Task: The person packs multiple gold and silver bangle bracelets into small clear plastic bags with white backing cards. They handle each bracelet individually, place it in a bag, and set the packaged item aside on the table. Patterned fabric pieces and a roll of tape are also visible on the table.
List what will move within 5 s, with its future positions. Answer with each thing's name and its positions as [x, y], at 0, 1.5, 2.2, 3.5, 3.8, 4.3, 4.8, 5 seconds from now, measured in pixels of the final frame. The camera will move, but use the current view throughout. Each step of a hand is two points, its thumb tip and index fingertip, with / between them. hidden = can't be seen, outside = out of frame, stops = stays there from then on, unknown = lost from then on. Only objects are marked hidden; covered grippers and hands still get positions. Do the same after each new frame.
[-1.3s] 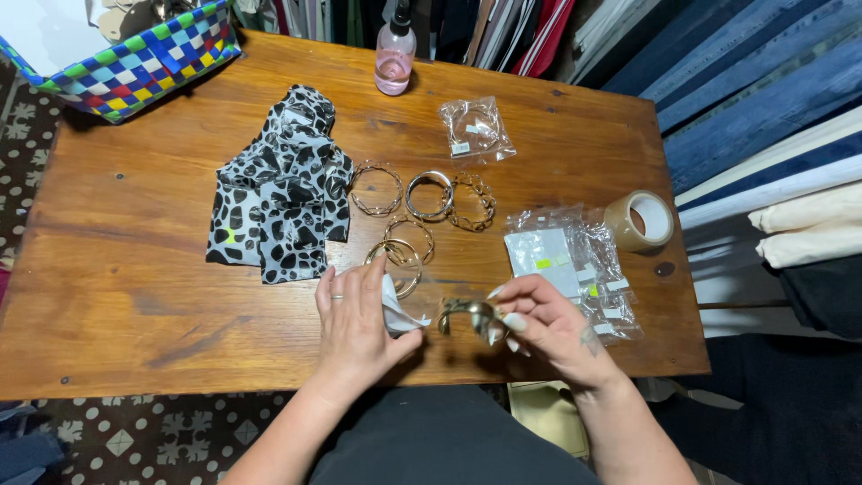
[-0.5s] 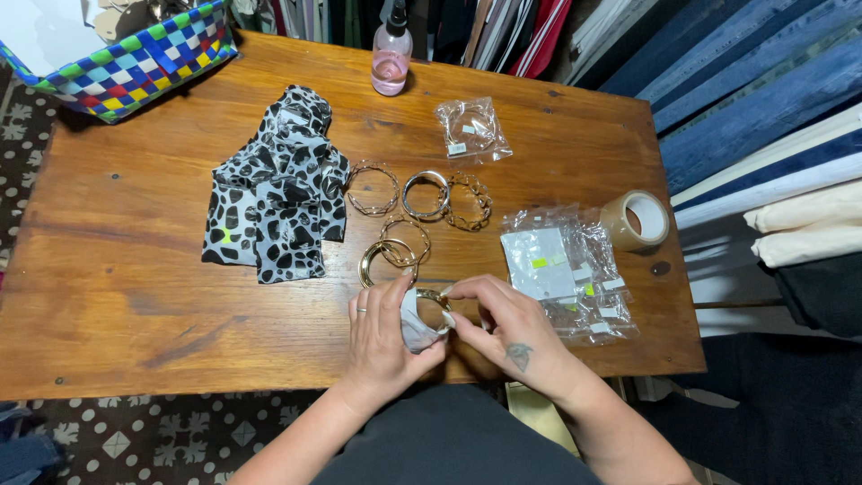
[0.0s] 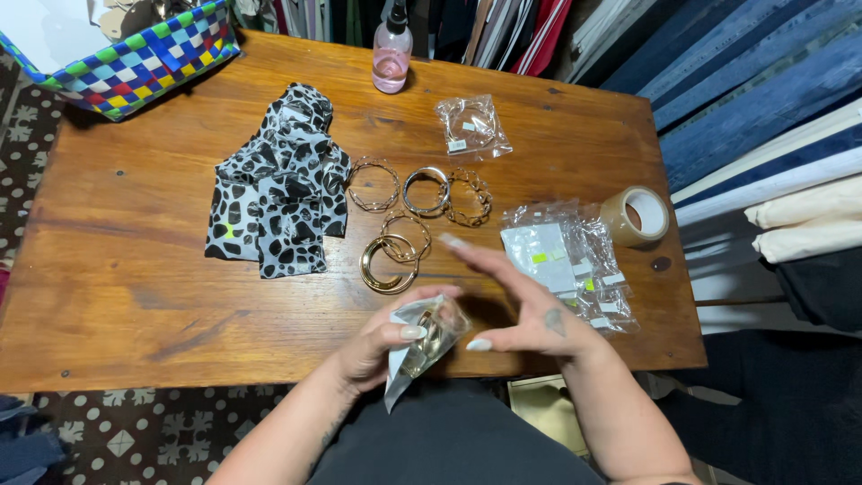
wide gold bangle: [428, 337] [495, 120] [466, 137] stops
white-backed plastic bag: [420, 344] [494, 131] [463, 146] stops
thin gold wire bracelet: [407, 238] [407, 238] [407, 238] [407, 238] [407, 238] [440, 290] [401, 352] [409, 351]
clear bag with white labels: hidden hidden [552, 264] [434, 332] [362, 335] [336, 320] [324, 316] [327, 316]
left hand: [423, 335]/[445, 292] [419, 273]/[415, 238] [381, 313]/[389, 300] [391, 351]/[390, 319] [321, 343]/[299, 296] [371, 356]/[359, 326] [366, 342]/[359, 336] [368, 345]/[357, 324]
right hand: [467, 340]/[456, 260] [507, 111]/[506, 95] [545, 215]/[537, 198] [483, 331]/[500, 283] [440, 286]/[436, 253] [467, 281]/[455, 267] [428, 343]/[414, 332] [431, 337]/[418, 325]

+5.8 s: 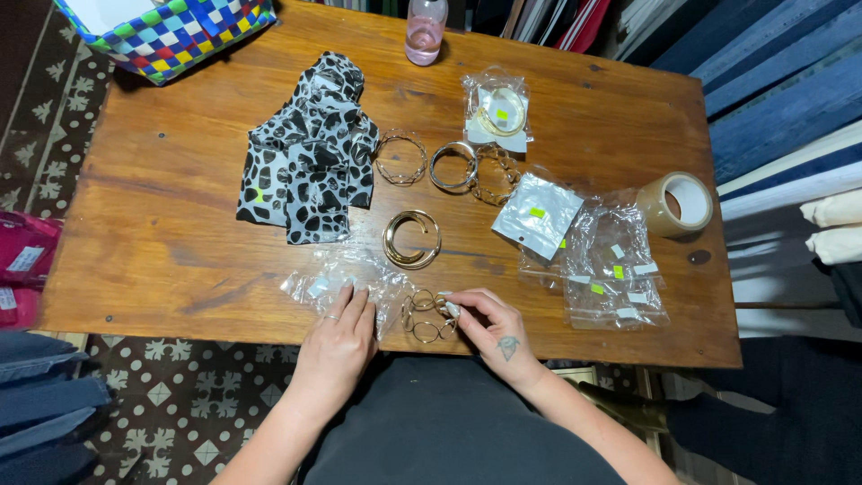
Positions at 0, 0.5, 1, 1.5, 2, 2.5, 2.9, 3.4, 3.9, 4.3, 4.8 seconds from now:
thin gold wire bracelet: [428, 317] [408, 319] [418, 306] [438, 288] [457, 283] [460, 293] [471, 284] [452, 283] [446, 279] [451, 325] [449, 281]
clear bag with white labels: [345, 286] [344, 282] [370, 280] [405, 241] [426, 218] [432, 222] [442, 214] [425, 229] [425, 248] [434, 304] [452, 273]
left hand: [366, 329]/[370, 302] [372, 310]/[372, 299] [387, 310]/[388, 303] [410, 298]/[410, 292] [425, 291]/[424, 281] [422, 277]/[430, 276] [426, 295]/[433, 291] [441, 317]/[439, 317] [427, 297]/[430, 307] [433, 326]/[416, 330] [459, 366]/[441, 242]
right hand: [458, 312]/[447, 300] [434, 317]/[423, 307] [444, 304]/[438, 294] [449, 294]/[469, 259] [488, 273]/[474, 240] [491, 283]/[475, 249] [500, 278]/[486, 247] [481, 269]/[477, 242] [453, 294]/[451, 246] [441, 305]/[447, 256] [484, 273]/[479, 242]

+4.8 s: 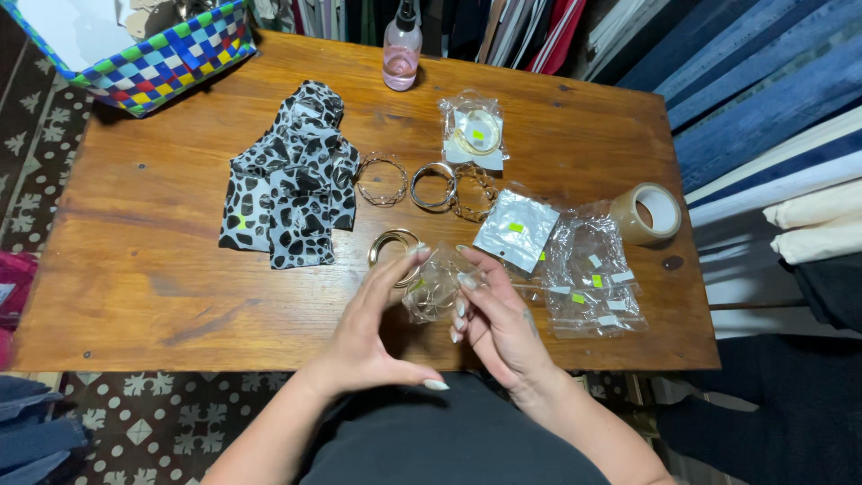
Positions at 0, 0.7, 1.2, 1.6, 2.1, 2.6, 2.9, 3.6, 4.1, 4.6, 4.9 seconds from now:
thin gold wire bracelet: [431, 294] [441, 351] [445, 343] [451, 363] [441, 382] [444, 352] [521, 152] [524, 135] stops
clear bag with white labels: [434, 286] [443, 345] [453, 342] [456, 363] [449, 377] [447, 346] [522, 154] [527, 136] stops
white-backed plastic bag: [516, 229] [516, 229] [516, 229] [516, 229] [516, 229] [516, 229] [516, 229] [516, 229] [520, 229] [442, 314] [449, 324]
left hand: [444, 377]/[421, 256] [439, 332]/[431, 265] [422, 303]/[428, 277] [437, 325]/[447, 311] [407, 356]/[425, 361] [428, 334]/[425, 330] [433, 294]/[405, 230] [389, 284]/[383, 269] [424, 290]/[418, 271] [449, 300]/[455, 304] [449, 333]/[454, 328]
right hand: [465, 284]/[459, 254] [467, 308]/[459, 292] [488, 297]/[480, 309] [468, 317]/[456, 302] [487, 349]/[463, 357] [467, 324]/[459, 311] [539, 147]/[539, 138] [559, 131]/[569, 108] [516, 259]/[516, 235] [477, 367]/[489, 309] [477, 333]/[477, 323]

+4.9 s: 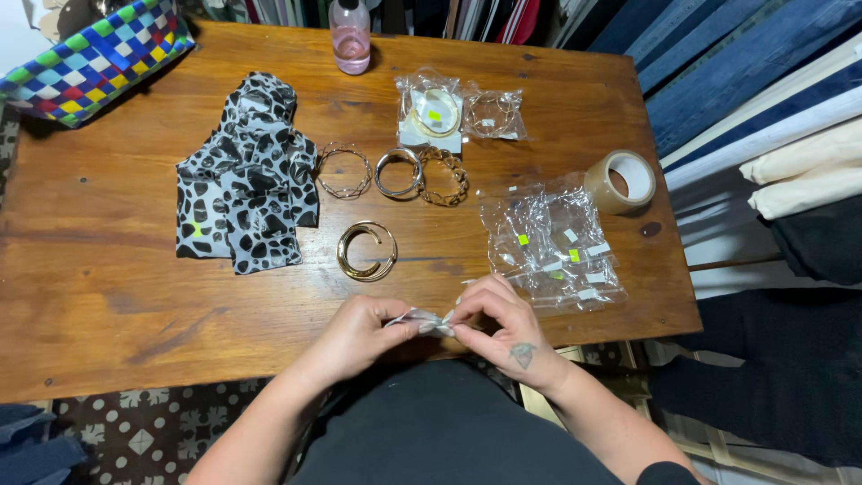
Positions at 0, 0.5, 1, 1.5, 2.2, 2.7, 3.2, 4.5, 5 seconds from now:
white-backed plastic bag: [423, 322] [433, 315] [419, 312] [383, 339] [323, 311] [323, 309] [352, 306] [412, 292] [424, 297]
thick gold cuff bracelet: [362, 252] [362, 252] [362, 252] [362, 252] [359, 248] [360, 243] [391, 289] [416, 290] [415, 299]
left hand: [423, 331]/[429, 325] [435, 353]/[418, 271] [431, 349]/[408, 283] [405, 363]/[371, 297] [351, 335]/[289, 275] [348, 334]/[291, 272] [369, 340]/[335, 260] [437, 305]/[387, 249] [442, 318]/[398, 241]
right hand: [450, 330]/[449, 319] [450, 311]/[455, 305] [426, 357]/[406, 346] [409, 365]/[382, 353] [360, 271]/[369, 264] [348, 267]/[364, 254] [414, 311]/[403, 302] [436, 296]/[435, 278] [428, 279]/[434, 277]

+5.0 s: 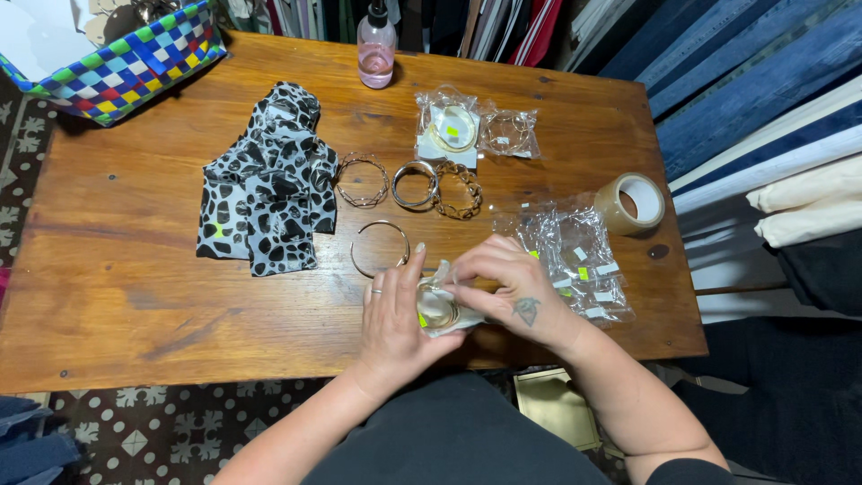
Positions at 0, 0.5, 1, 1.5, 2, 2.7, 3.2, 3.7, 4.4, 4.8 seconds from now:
white-backed plastic bag: [442, 304] [433, 298] [442, 334] [453, 337] [447, 341] [392, 116] [398, 122] stops
thick gold cuff bracelet: [434, 306] [430, 296] [439, 337] [451, 344] [446, 339] [391, 108] [393, 115] stops
clear bag with green sticker: [528, 240] [528, 240] [528, 240] [528, 240] [528, 240] [528, 240] [528, 240] [532, 249] [459, 314] [425, 342]
left hand: [457, 327]/[420, 249] [451, 329]/[412, 263] [429, 306]/[436, 308] [438, 339]/[444, 332] [439, 329]/[440, 312] [395, 88]/[385, 86] [392, 102]/[354, 81] [418, 308]/[404, 287] [453, 332]/[455, 305] [407, 355]/[415, 333]
right hand: [448, 287]/[454, 285] [471, 293]/[468, 284] [473, 328]/[458, 301] [465, 350]/[466, 335] [469, 330]/[471, 307] [540, 273]/[542, 240] [615, 309]/[618, 284] [506, 307]/[525, 256] [467, 400]/[466, 364] [442, 349]/[450, 328]

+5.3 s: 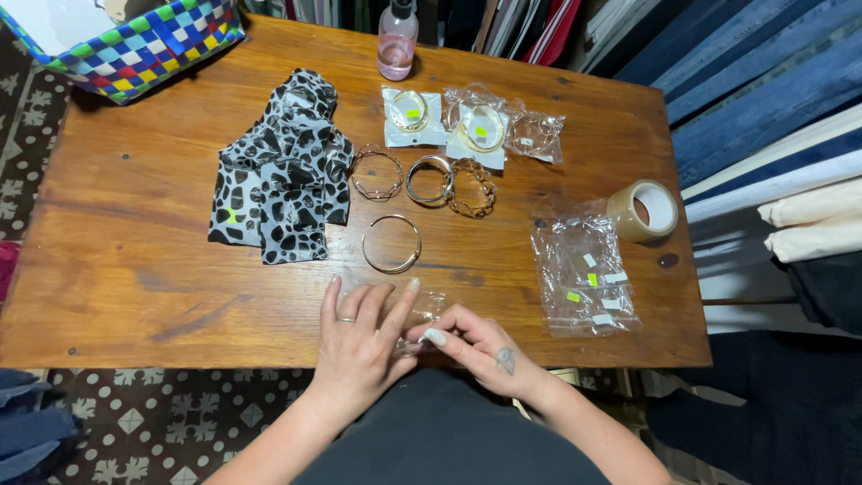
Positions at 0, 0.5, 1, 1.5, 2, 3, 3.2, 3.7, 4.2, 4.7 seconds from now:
thin gold bangle: [392, 244] [420, 259] [433, 303] [432, 296] [413, 309] [411, 335] [421, 335] [436, 353] [423, 358] [421, 362]
clear bag with green sticker: [404, 313] [364, 307] [383, 303] [383, 296] [413, 305] [414, 327] [421, 325] [435, 356] [423, 349] [423, 357]
left hand: [418, 354]/[411, 286] [367, 343]/[343, 253] [376, 345]/[377, 256] [377, 338]/[380, 247] [417, 351]/[412, 256] [417, 300]/[414, 291] [422, 301]/[417, 288] [410, 299]/[424, 287] [429, 311]/[424, 298] [425, 341]/[416, 298]
right hand: [442, 331]/[434, 331] [440, 276]/[438, 267] [467, 306]/[454, 301] [468, 302]/[454, 297] [432, 308]/[426, 304] [465, 273]/[466, 233] [445, 301]/[435, 278] [471, 309]/[457, 307] [459, 330]/[441, 333] [470, 344]/[464, 301]

